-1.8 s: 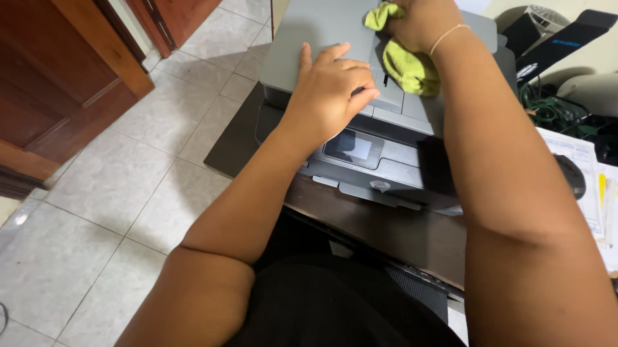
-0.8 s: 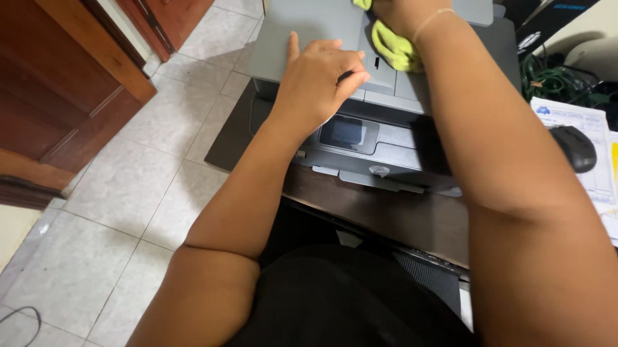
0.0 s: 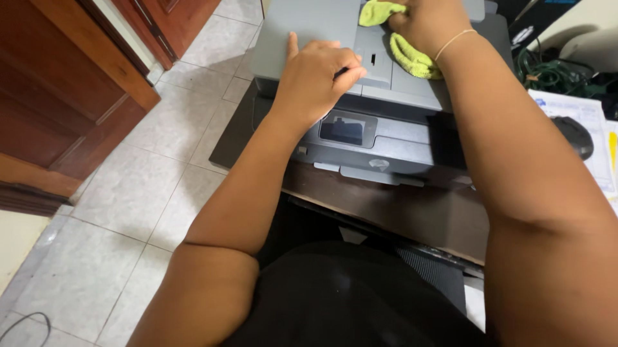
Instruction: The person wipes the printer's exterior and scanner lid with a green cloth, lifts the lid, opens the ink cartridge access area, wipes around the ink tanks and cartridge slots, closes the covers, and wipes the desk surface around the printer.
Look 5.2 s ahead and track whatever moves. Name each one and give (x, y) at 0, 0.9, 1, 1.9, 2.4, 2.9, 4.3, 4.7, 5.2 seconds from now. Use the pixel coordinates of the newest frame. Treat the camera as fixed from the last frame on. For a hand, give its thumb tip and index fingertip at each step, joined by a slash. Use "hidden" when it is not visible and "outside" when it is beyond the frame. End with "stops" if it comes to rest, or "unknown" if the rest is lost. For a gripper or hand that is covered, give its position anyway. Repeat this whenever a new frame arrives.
green cloth: (407, 48) (456, 115) (423, 117) (507, 154) (443, 149) (531, 179) (322, 153) (391, 178) (450, 190)
left hand: (362, 71)/(355, 72) (366, 68)/(358, 69) (368, 68)/(358, 69) (363, 67)/(353, 70) (361, 78)/(355, 79) (350, 69)/(341, 55) (248, 120)/(247, 112) (247, 121)/(243, 113) (249, 131)/(248, 123)
right hand: (396, 20)/(391, 5) (412, 150)/(425, 109) (383, 152)/(384, 117) (527, 159)/(517, 129) (428, 165)/(425, 139) (552, 186)/(550, 160) (310, 179)/(292, 165) (392, 194)/(377, 180) (456, 202)/(443, 186)

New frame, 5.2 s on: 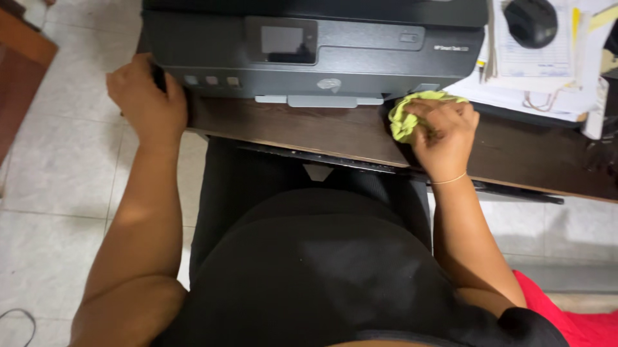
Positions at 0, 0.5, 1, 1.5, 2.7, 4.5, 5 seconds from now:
green cloth: (417, 112) (449, 68) (426, 107) (427, 118) (289, 116) hidden outside
left hand: (165, 81)/(158, 69) (164, 79)/(159, 76) (167, 82)/(166, 83) (173, 84)/(171, 82) (94, 112)/(66, 88) unknown
right hand: (424, 124)/(409, 109) (415, 108)/(441, 63) (410, 135)/(417, 94) (406, 135)/(402, 105) (282, 132)/(272, 102) (390, 181)/(380, 177) (363, 153)/(356, 150)

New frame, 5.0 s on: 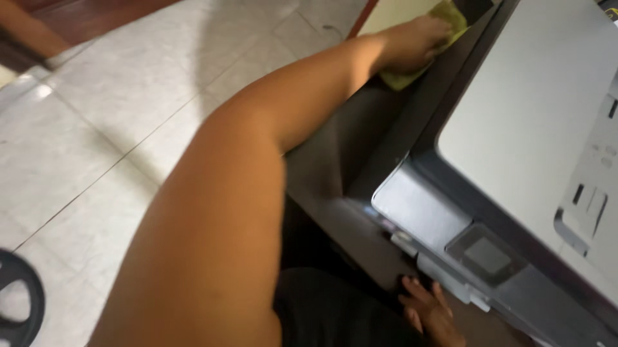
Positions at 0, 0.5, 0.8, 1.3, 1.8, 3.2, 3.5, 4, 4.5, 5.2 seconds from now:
green cloth: (427, 43) (320, 117) (302, 161) (377, 262) outside outside (602, 308) (589, 265) (510, 338) (425, 255)
gray and black HP printer: (521, 164) (521, 164) (521, 164) (521, 164) (521, 164) (442, 123) (413, 78) (398, 87) (302, 44) (268, 43)
left hand: (439, 48)/(445, 42) (326, 142)/(340, 117) (309, 188)/(315, 161) (364, 290)/(383, 278) outside (289, 34)/(310, 2) (255, 69)/(246, 15) (261, 51)/(319, 28) outside outside
right hand: (409, 302)/(406, 296) (385, 302)/(390, 293) (394, 305)/(393, 299) (427, 345)/(425, 334) outside outside/(511, 342) outside outside (572, 336)/(560, 314) (460, 198)/(442, 190)

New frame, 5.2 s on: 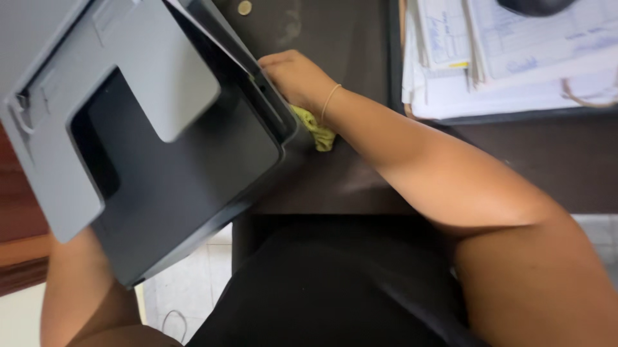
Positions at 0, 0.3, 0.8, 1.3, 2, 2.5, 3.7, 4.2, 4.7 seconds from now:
green cloth: (315, 129) (250, 30) outside outside outside (311, 103) outside hidden hidden
gray and black HP printer: (145, 116) (118, 118) (139, 115) (160, 110) (154, 94) (155, 102) (149, 92) (149, 124) (155, 137)
left hand: (15, 104)/(43, 85) (4, 106)/(32, 90) (19, 106)/(45, 92) (52, 102)/(73, 88) (59, 95)/(79, 84) (55, 98)/(74, 86) (48, 115)/(65, 101) (62, 122)/(79, 112) (74, 128)/(90, 118)
right hand: (265, 70)/(252, 80) outside/(252, 1) outside (222, 29)/(213, 41) outside (262, 76)/(253, 79) outside unknown

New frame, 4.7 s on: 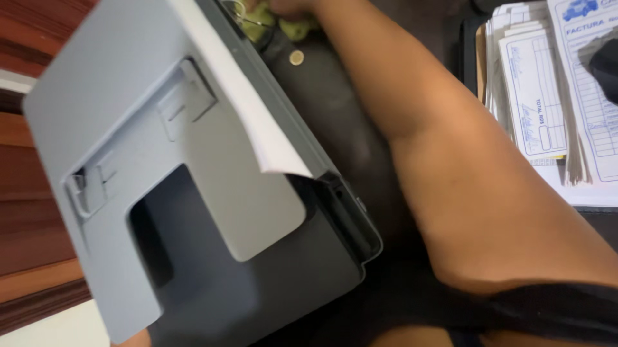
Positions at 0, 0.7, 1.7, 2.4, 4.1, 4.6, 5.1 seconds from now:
green cloth: hidden (368, 71) (430, 189) (421, 263) outside (409, 144) (348, 68)
gray and black HP printer: (193, 188) (215, 127) (206, 109) hidden hidden (226, 123) (214, 139)
left hand: (118, 183)/(133, 170) (122, 168)/(135, 154) (105, 150)/(118, 131) unknown

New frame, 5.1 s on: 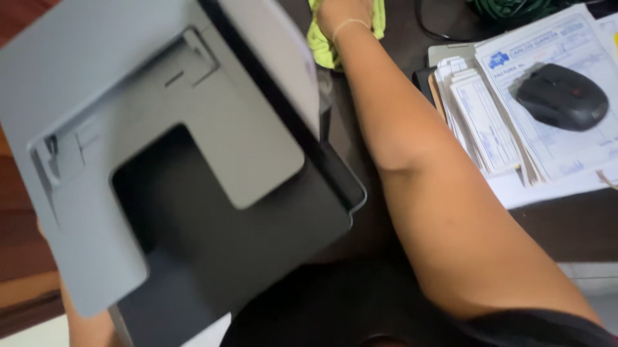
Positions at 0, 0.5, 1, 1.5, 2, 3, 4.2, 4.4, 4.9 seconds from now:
green cloth: (317, 77) (267, 27) (313, 82) (372, 154) (395, 257) (404, 307) (416, 247) (409, 240) (413, 242)
gray and black HP printer: (179, 154) (157, 171) (188, 137) (186, 119) (177, 145) (242, 191) (252, 122) (235, 114) (225, 109)
left hand: (64, 186)/(78, 172) (65, 185)/(81, 173) (74, 184)/(90, 168) (49, 174)/(69, 151) (57, 285)/(66, 230) (308, 296)/(245, 254) (193, 203)/(139, 179) (189, 195)/(134, 174) (180, 187)/(124, 169)

